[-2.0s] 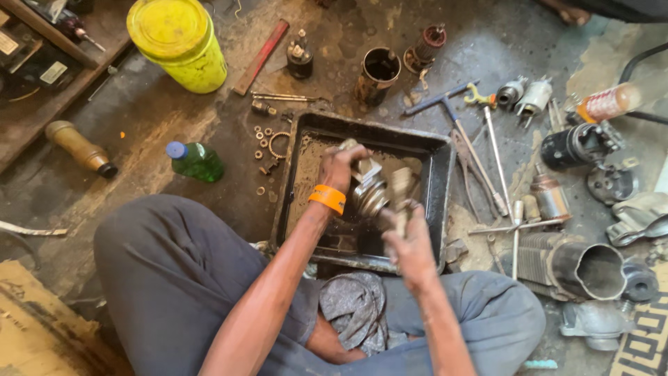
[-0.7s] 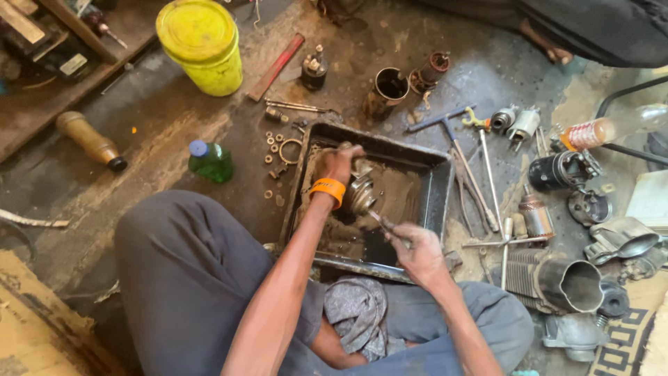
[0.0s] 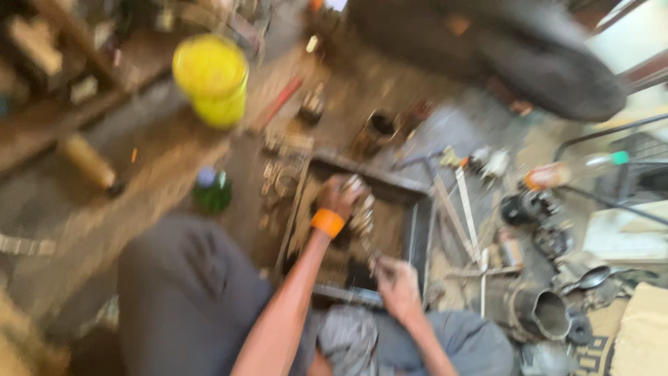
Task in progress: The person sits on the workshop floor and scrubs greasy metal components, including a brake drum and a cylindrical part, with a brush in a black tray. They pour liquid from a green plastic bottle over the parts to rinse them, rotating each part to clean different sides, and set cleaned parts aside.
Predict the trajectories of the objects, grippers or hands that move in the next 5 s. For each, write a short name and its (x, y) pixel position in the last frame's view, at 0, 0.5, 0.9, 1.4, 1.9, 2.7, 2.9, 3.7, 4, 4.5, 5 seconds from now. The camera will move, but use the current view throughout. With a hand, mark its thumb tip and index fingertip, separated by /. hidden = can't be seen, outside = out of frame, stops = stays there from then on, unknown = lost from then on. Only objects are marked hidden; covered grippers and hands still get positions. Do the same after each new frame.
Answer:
silver metal starter motor housing: (359, 209) (337, 216) (344, 213) (339, 216) (341, 218) (341, 207) (341, 207) (348, 210) (351, 213) (344, 208) (349, 206)
white-handled scrubbing brush: (376, 260) (350, 251) (365, 252) (373, 250) (368, 250) (364, 257) (367, 252) (361, 255) (361, 262) (367, 225) (368, 242)
left hand: (365, 186)/(356, 183) (337, 215)/(339, 194) (349, 226)/(334, 185) (342, 210)/(325, 193) (350, 216)/(336, 191) (335, 229)/(335, 180) (340, 223)/(339, 179) (348, 231)/(348, 184) (335, 227)/(356, 181) (341, 225)/(336, 185) (348, 223)/(337, 197)
right hand: (380, 262)/(380, 260) (358, 262)/(361, 253) (367, 261)/(368, 254) (380, 269)/(374, 259) (374, 263)/(371, 251) (368, 265)/(367, 257) (373, 262)/(371, 254) (366, 266)/(365, 271) (363, 266)/(363, 259) (371, 233)/(372, 217) (368, 239)/(367, 228)

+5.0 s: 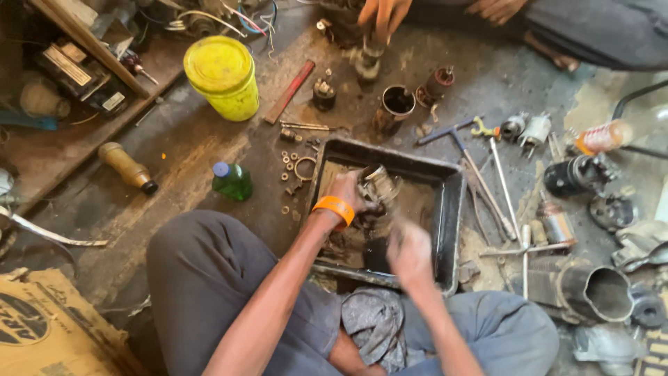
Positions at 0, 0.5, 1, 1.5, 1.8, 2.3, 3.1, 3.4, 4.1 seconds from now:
silver metal starter motor housing: (377, 188) (381, 195) (378, 214) (390, 195) (393, 196) (393, 200) (386, 196) (390, 206) (381, 210)
white-handled scrubbing brush: (397, 223) (400, 239) (403, 243) (406, 222) (398, 240) (405, 234) (396, 236) (400, 260) (405, 212)
left hand: (376, 205)/(364, 180) (355, 215)/(380, 168) (363, 237)/(373, 183) (409, 202)/(382, 172) (410, 205)/(388, 177) (405, 209)/(385, 182) (401, 204)/(381, 177) (384, 220)/(392, 185) (375, 233)/(365, 175)
right hand: (397, 221)/(395, 209) (410, 251)/(412, 241) (403, 248)/(408, 237) (407, 228)/(406, 220) (397, 246)/(396, 249) (403, 241)/(404, 233) (412, 252)/(404, 243) (411, 267)/(412, 255) (419, 241)/(418, 229)

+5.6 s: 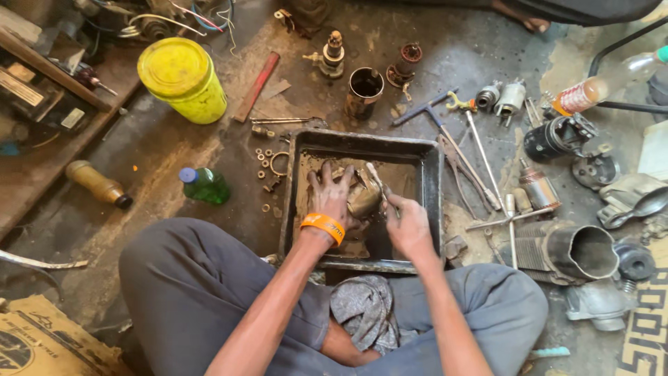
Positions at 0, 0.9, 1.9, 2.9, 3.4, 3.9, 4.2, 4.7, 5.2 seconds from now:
silver metal starter motor housing: (363, 195) (366, 188) (356, 214) (354, 217) (358, 216) (364, 213) (357, 203) (354, 208) (355, 213)
white-handled scrubbing brush: (383, 189) (399, 203) (399, 229) (375, 222) (378, 210) (381, 213) (393, 243) (391, 229) (397, 250)
left hand: (360, 225)/(343, 166) (338, 206)/(367, 160) (328, 219)/(347, 179) (337, 233)/(338, 198) (339, 234)/(348, 199) (342, 229)/(349, 192) (323, 216)/(339, 176) (349, 209)/(328, 194) (322, 229)/(336, 193)
right hand: (389, 209)/(391, 202) (408, 219)/(409, 207) (415, 241)/(414, 234) (389, 240)/(386, 221) (385, 244)/(385, 223) (387, 240)/(388, 222) (400, 261)/(402, 250) (393, 236)/(396, 220) (404, 261)/(406, 240)

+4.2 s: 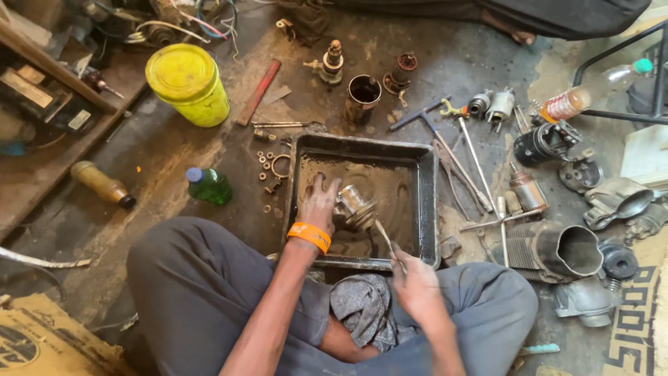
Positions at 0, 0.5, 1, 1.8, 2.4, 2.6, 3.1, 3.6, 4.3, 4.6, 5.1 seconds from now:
silver metal starter motor housing: (355, 206) (352, 211) (353, 215) (356, 174) (364, 176) (369, 175) (359, 177) (355, 177) (384, 175) (398, 168) (390, 178)
white-handled scrubbing brush: (389, 244) (388, 231) (394, 251) (402, 231) (386, 228) (383, 245) (366, 242) (392, 252) (399, 264) stops
green plastic bottle with blue cap: (210, 186) (210, 186) (210, 186) (210, 186) (210, 186) (210, 186) (210, 186) (210, 186) (210, 186) (210, 186) (255, 145)
left hand: (321, 218)/(337, 179) (347, 212)/(327, 197) (321, 230)/(335, 196) (327, 167)/(308, 174) (335, 163)/(320, 164) (338, 162)/(328, 164) (331, 161)/(323, 161) (320, 170)/(309, 166) (363, 169)/(357, 168) (366, 172)/(363, 172) (369, 177)/(374, 178)
right hand: (397, 262)/(399, 251) (390, 238)/(392, 223) (400, 262)/(403, 242) (410, 246)/(410, 234) (383, 231)/(377, 224) (392, 238)/(377, 222) (374, 234)/(364, 229) (398, 256)/(381, 247) (420, 266)/(410, 237) (249, 144)/(261, 153) (290, 142)/(285, 136)

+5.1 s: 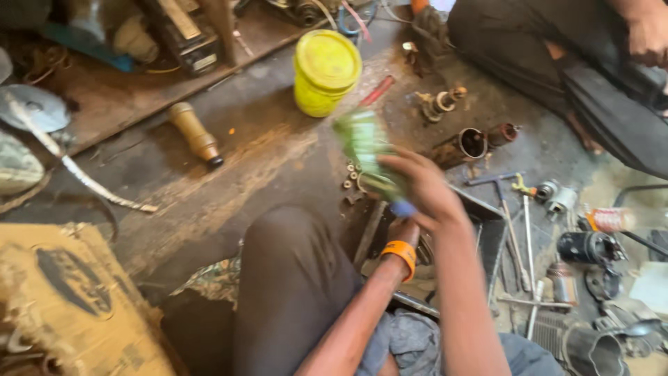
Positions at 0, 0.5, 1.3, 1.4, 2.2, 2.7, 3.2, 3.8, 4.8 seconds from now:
silver metal starter motor housing: (448, 225) (438, 232) (442, 246) (444, 246) (447, 245) (438, 244) (438, 242) (440, 268) (433, 247)
green plastic bottle with blue cap: (371, 157) outside (592, 262) (596, 262) (570, 244) (570, 252) (586, 249) (593, 262) (578, 266)
left hand: (430, 217)/(428, 217) (437, 217)/(425, 209) (441, 237)/(429, 228) (443, 240)/(435, 229) (455, 238)/(443, 237) (428, 222)/(415, 230) (437, 234)/(417, 207) (435, 249)/(423, 239) (421, 228)/(428, 232)
right hand: (394, 164)/(383, 154) (607, 265)/(628, 245) (555, 261)/(576, 256) (559, 258)/(570, 257) (534, 246)/(561, 233) (547, 252)/(579, 246) (566, 248)/(605, 240) (564, 260)/(599, 255) (565, 271)/(600, 267)

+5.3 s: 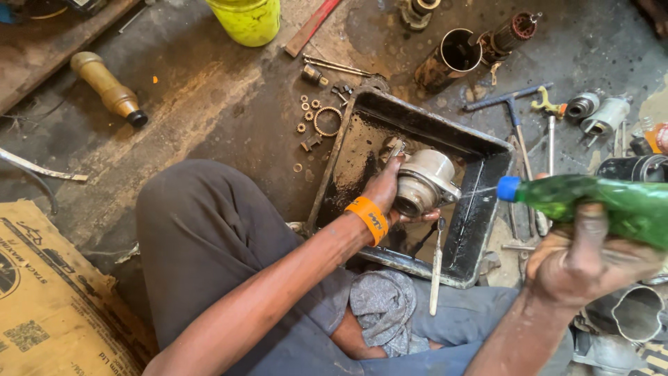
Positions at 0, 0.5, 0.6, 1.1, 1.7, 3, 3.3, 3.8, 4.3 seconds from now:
silver metal starter motor housing: (424, 181) (436, 170) (445, 178) (445, 193) (443, 195) (443, 208) (438, 206) (442, 212) (451, 205)
green plastic bottle with blue cap: (597, 205) (605, 199) (608, 194) (603, 189) (605, 184) (594, 200) (607, 211) (597, 198) (604, 202)
left hand: (398, 153)/(422, 169) (442, 204)/(405, 143) (442, 216)/(420, 148) (432, 223)/(437, 154) (415, 219)/(436, 165) (442, 197)/(425, 179) (420, 180)/(425, 196) (430, 188)/(428, 193) (437, 221)/(425, 177)
right hand: (585, 206)/(630, 197) (597, 201)/(659, 197) (592, 196)/(662, 192) (585, 192)/(646, 185) (573, 182)/(638, 168) (567, 201)/(616, 190) (607, 207)/(648, 200) (586, 200)/(645, 194) (595, 201)/(647, 200)

